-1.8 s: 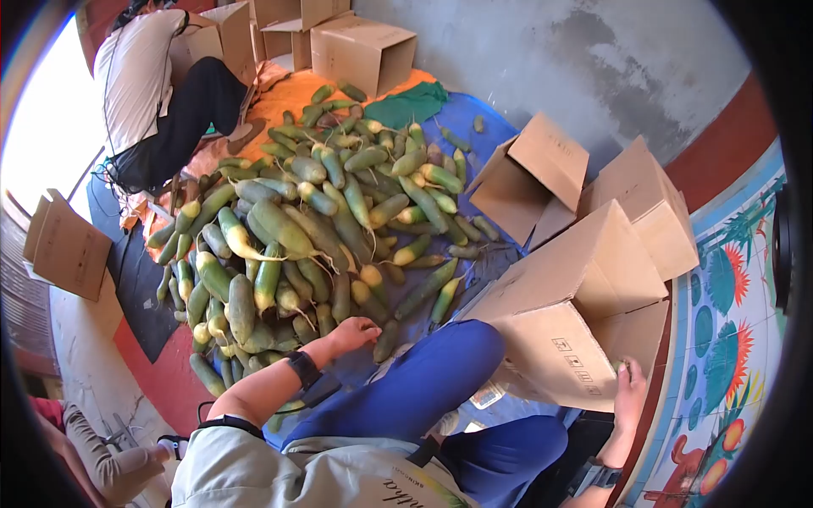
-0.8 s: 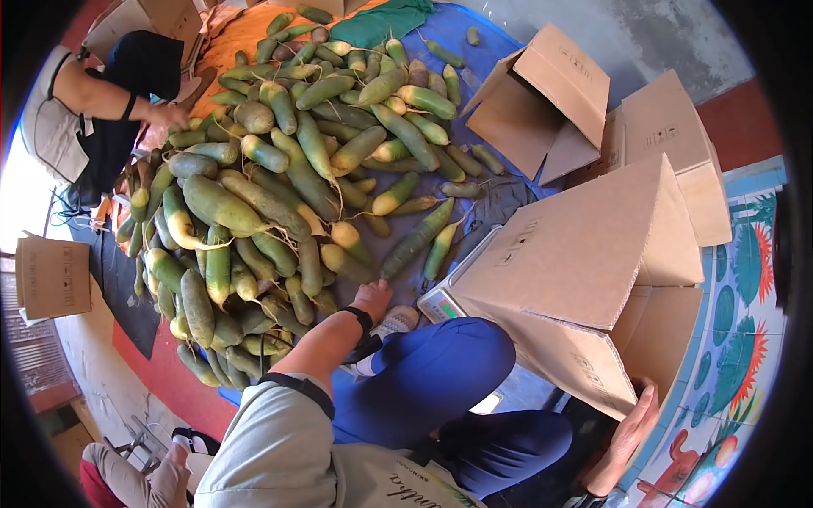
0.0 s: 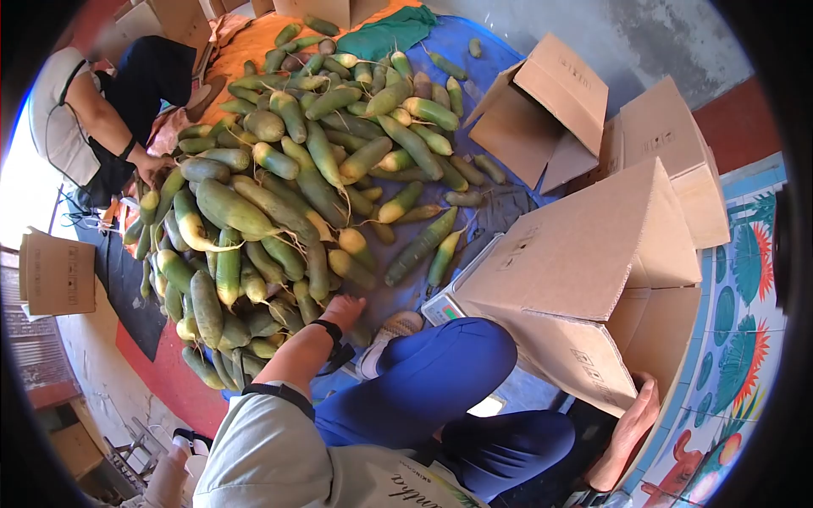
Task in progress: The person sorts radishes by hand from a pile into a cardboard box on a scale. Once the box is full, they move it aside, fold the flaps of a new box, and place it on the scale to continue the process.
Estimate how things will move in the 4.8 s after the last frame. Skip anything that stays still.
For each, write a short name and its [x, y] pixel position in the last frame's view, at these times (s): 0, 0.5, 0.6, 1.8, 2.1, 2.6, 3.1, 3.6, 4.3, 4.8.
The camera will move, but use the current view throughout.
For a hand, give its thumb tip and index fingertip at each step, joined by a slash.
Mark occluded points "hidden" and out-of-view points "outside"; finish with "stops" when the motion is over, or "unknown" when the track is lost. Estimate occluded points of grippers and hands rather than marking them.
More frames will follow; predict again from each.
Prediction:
short pale green radish: [358, 334] [342, 342] [336, 344] [602, 473] [655, 403] hidden hidden hidden hidden hidden
left hand: [351, 313]/[355, 306] [358, 339]/[340, 322] [363, 328]/[339, 315] [464, 440]/[476, 430] [380, 353]/[388, 353] [339, 358]/[341, 360] [293, 361]/[298, 359] [328, 337]/[328, 343] [391, 306]/[384, 304] [436, 296]/[437, 272]
right hand: [655, 380]/[636, 380] [654, 384]/[638, 381] [655, 385]/[638, 380] [605, 495]/[643, 450] [663, 412]/[685, 394] [642, 381]/[641, 373] [651, 379]/[646, 383] [655, 383]/[652, 386] [605, 445]/[622, 436] [602, 452]/[615, 444]

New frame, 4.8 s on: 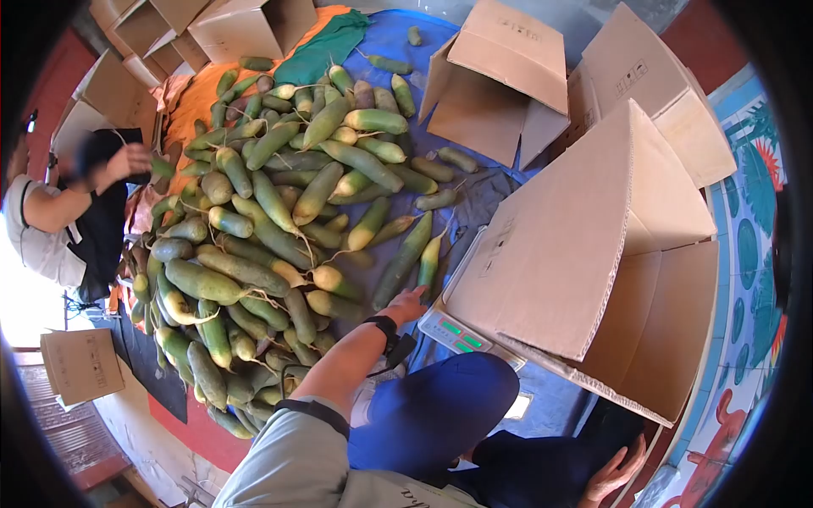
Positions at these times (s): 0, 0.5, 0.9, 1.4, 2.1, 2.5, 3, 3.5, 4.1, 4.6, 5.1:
slender green radish with yellow tip: [429, 263] [428, 262] [397, 302] [374, 245] [581, 253] [547, 239] [547, 239] [547, 239] hidden hidden hidden
thick olive-green radish: [300, 315] [300, 315] [300, 315] [300, 315] [300, 315] [300, 315] [300, 315] [300, 315] [300, 315] [303, 295] [322, 310]
left hand: [428, 310]/[425, 285] [433, 298]/[430, 291] [382, 316]/[383, 313] [332, 387]/[336, 369] [619, 433]/[662, 387] [463, 394]/[472, 379] [325, 355]/[320, 347] [319, 345]/[312, 331] [316, 328]/[310, 312] [318, 317]/[318, 294] [333, 334]/[333, 320]
right hand: [629, 449]/[643, 437] [631, 443]/[637, 439] [624, 427]/[635, 417] [622, 430]/[635, 423] [614, 434]/[629, 429] [612, 429]/[626, 425] [606, 416]/[615, 411] stops

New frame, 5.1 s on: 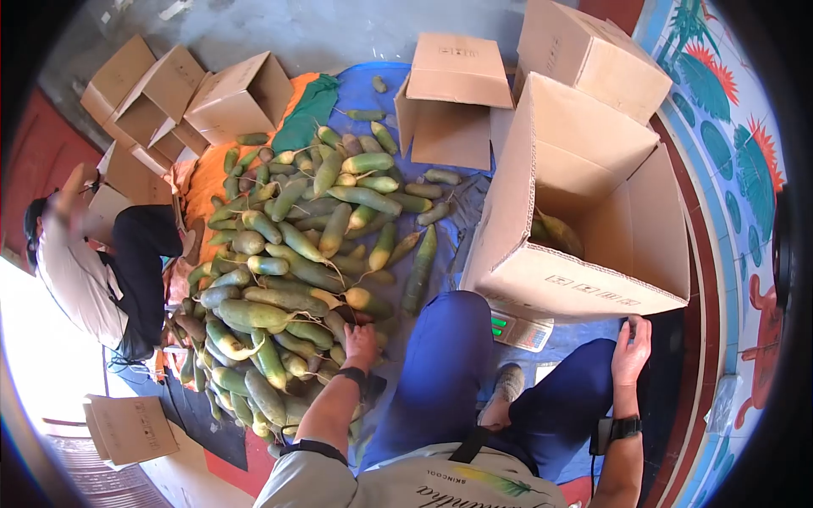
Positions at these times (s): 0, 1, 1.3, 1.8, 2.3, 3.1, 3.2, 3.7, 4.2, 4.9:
thick olive-green radish: [360, 326] [386, 356] [495, 442] [689, 305] hidden hidden hidden hidden hidden hidden
left hand: [373, 344]/[370, 331] [356, 362]/[352, 333] [459, 416]/[468, 382] [394, 357]/[401, 356] [373, 371]/[372, 374] [381, 378]/[379, 381] stops
right hand: [630, 325]/[632, 319] [610, 367]/[618, 350] [516, 446]/[534, 412] [694, 312]/[715, 296] [665, 270]/[669, 263] unknown

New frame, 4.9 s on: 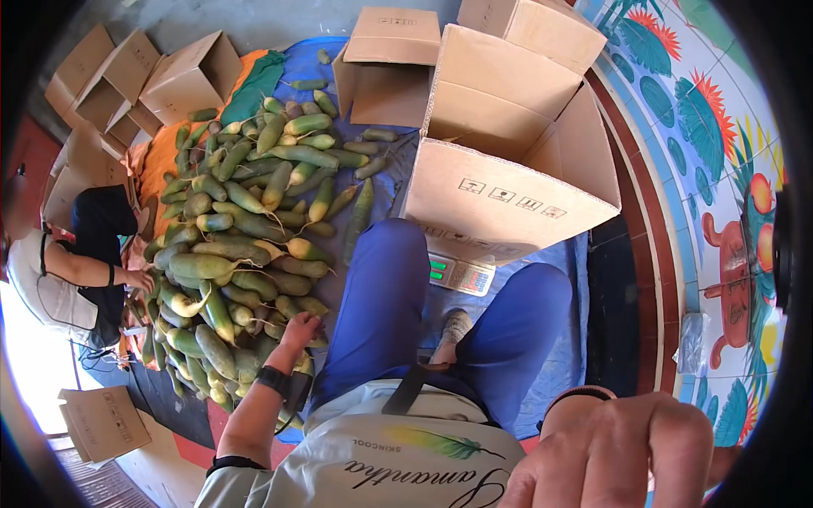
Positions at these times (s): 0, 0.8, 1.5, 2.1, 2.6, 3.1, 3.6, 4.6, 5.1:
long dark green radish: [358, 221] [358, 221] [358, 221] [358, 221] [358, 221] [358, 221] [358, 221] [364, 216] [334, 235]
left hand: [319, 318]/[320, 322] [317, 317]/[317, 322] [303, 327]/[305, 331] [316, 317]/[318, 322] [316, 296]/[318, 299] [351, 276]/[349, 276] [355, 269]/[341, 257] [369, 254]/[350, 257] [319, 246]/[325, 255]

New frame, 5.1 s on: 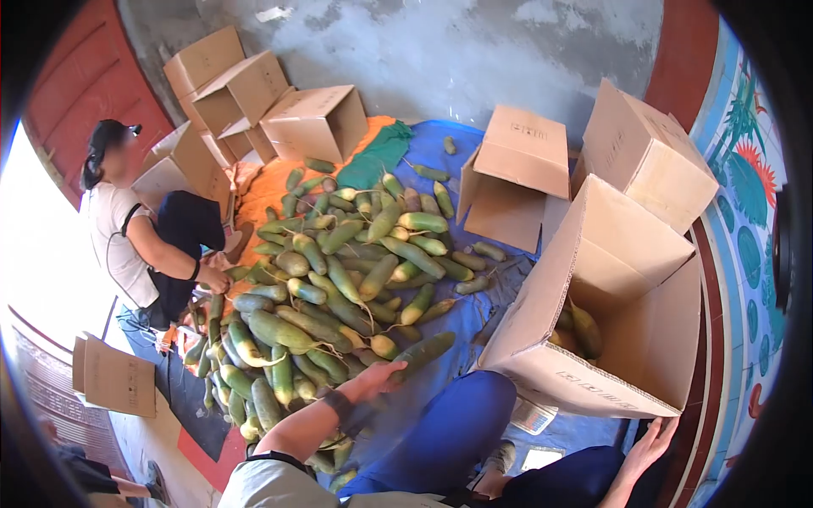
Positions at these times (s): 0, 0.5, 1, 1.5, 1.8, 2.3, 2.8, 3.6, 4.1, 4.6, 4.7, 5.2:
long dark green radish: [422, 353] [458, 302] [591, 327] [587, 319] hidden hidden hidden hidden hidden hidden hidden hidden
large plump light green radish: [280, 331] [280, 331] [280, 331] [280, 331] [280, 331] [280, 331] [280, 331] [280, 331] [278, 329] [294, 329] [344, 327] [657, 400]
left hand: [405, 362]/[407, 369] [378, 362]/[397, 340] [589, 322]/[568, 320] [598, 346]/[596, 308] [600, 356]/[600, 334] [403, 360]/[405, 358] [366, 399]/[360, 392] [321, 360]/[316, 334] [307, 350]/[302, 347] [276, 314]/[287, 318] [294, 311]/[313, 313] [656, 339]/[652, 348]

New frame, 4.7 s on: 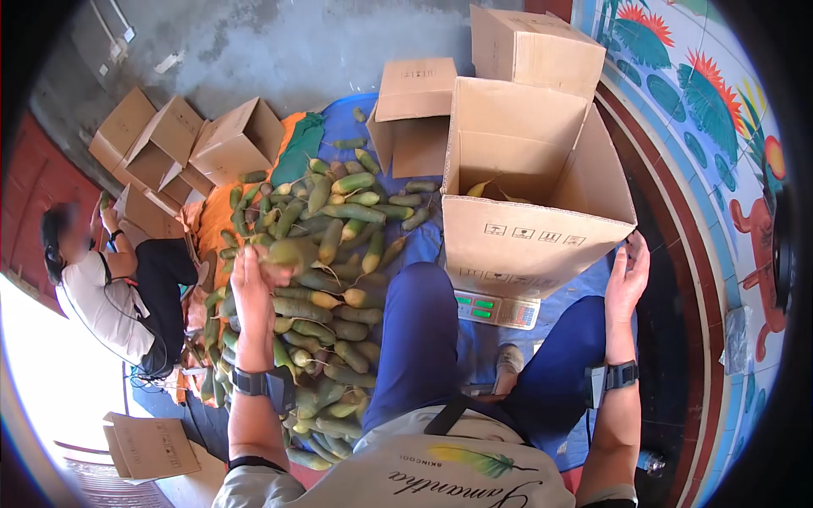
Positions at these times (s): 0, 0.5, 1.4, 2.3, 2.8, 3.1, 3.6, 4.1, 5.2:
large plump light green radish: [290, 254] [524, 167] hidden hidden hidden hidden hidden hidden hidden
bright green radish with yellow root end: [274, 350] [274, 350] [274, 350] [274, 350] [265, 342] [272, 332] [307, 266] [516, 167] hidden
left hand: [247, 248]/[263, 250] [499, 130]/[511, 145] [306, 333]/[302, 333] [310, 369]/[315, 356] [281, 337]/[281, 338] [251, 319]/[262, 326] [247, 272]/[257, 279] [449, 130]/[464, 128] [330, 265]/[347, 270]

